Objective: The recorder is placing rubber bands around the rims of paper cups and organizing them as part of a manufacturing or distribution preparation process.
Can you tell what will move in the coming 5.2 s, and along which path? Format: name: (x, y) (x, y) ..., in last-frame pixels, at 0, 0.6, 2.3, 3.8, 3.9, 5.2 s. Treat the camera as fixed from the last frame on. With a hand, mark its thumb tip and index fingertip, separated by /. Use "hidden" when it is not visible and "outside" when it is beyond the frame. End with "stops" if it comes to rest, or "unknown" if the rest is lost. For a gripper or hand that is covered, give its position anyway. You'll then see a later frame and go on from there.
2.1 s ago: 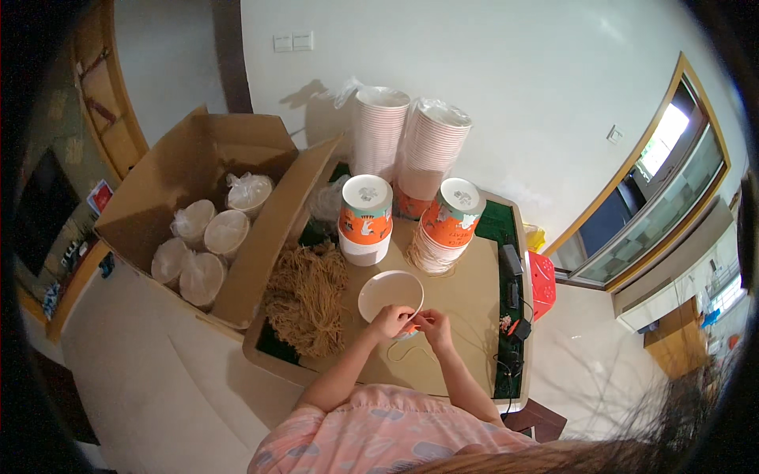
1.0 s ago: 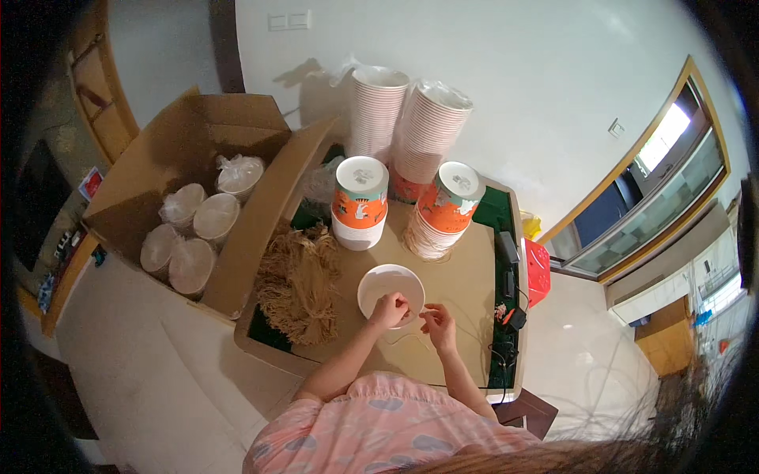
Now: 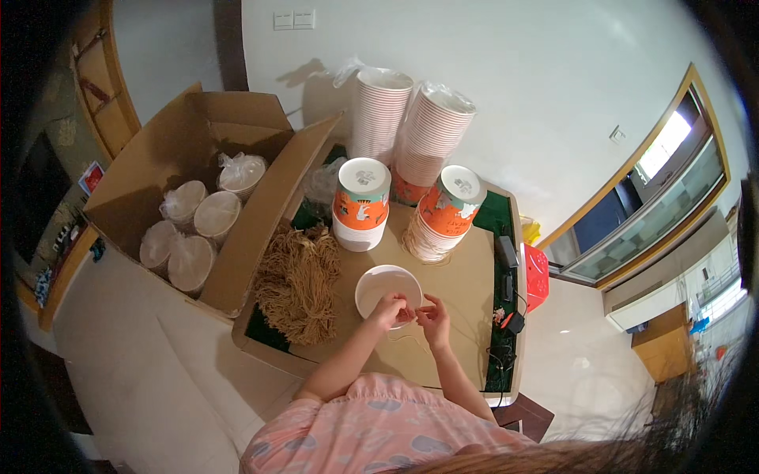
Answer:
tan string: (408, 332) (406, 328) (403, 323) (404, 324) (404, 324) (395, 319)
left hand: (406, 306)/(404, 296) (415, 313)/(412, 312) (406, 316)/(405, 322) (403, 320)/(400, 319) (403, 320)/(400, 319) (392, 316)/(390, 315)
right hand: (418, 311)/(425, 297) (436, 294)/(443, 281) (407, 324)/(409, 324) (410, 321)/(406, 323) (410, 321)/(406, 323) (400, 321)/(402, 311)

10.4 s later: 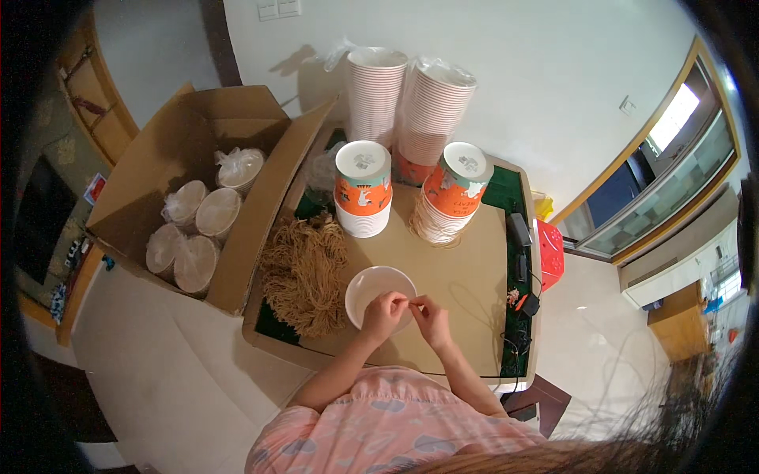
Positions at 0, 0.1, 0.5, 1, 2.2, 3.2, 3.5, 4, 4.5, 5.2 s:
tan string: (409, 305) (410, 307) (406, 324) (408, 326) (412, 302) (388, 296) (388, 296) (393, 296) (399, 304) (400, 310)
left hand: (406, 304)/(402, 299) (405, 310)/(400, 306) (399, 327)/(394, 326) (406, 332)/(402, 331) (397, 315)/(400, 315) (370, 317)/(378, 304) (374, 319)/(375, 314) (394, 302)/(395, 295) (388, 313)/(384, 307) (397, 311)/(402, 303)
right hand: (413, 308)/(414, 305) (415, 308)/(416, 304) (413, 317)/(415, 313) (412, 322)/(413, 318) (429, 294)/(428, 291) (444, 323)/(440, 325) (455, 348)/(459, 350) (434, 320)/(431, 318) (414, 305)/(414, 301) (409, 311)/(407, 311)

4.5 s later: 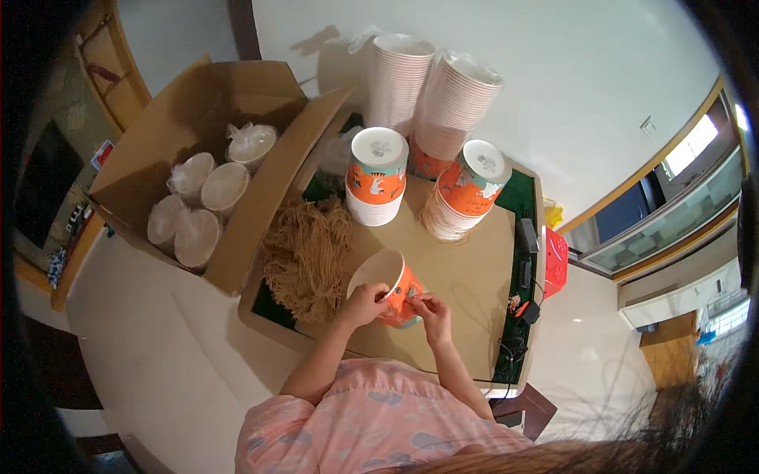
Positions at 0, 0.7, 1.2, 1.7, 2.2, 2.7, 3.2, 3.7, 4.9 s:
left hand: (388, 306)/(385, 300) (398, 306)/(404, 298) (402, 303)/(411, 291) (406, 308)/(411, 301) (407, 302)/(408, 299) (401, 309)/(403, 304) (401, 304)/(409, 290) (405, 308)/(409, 300) (410, 302)/(404, 301)

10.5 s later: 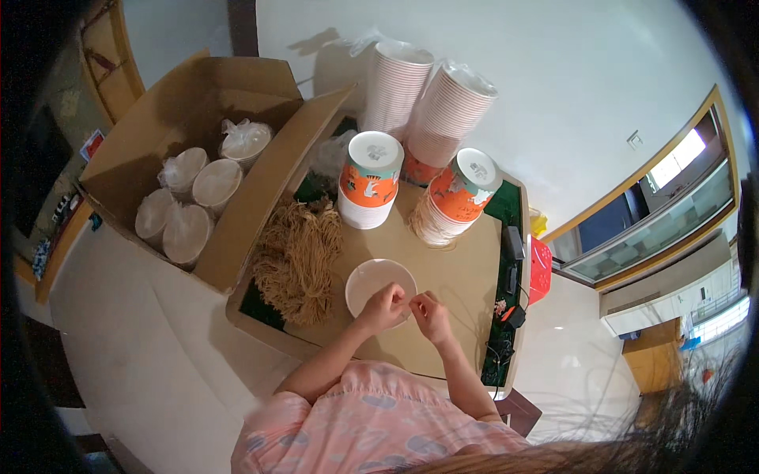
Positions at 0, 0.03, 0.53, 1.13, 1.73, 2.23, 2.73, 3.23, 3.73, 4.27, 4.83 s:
left hand: (404, 306)/(401, 298) (403, 307)/(399, 297) (396, 301)/(391, 292) (402, 319)/(400, 316) (405, 302)/(405, 307) (406, 302)/(406, 306) (403, 309)/(402, 308) stops

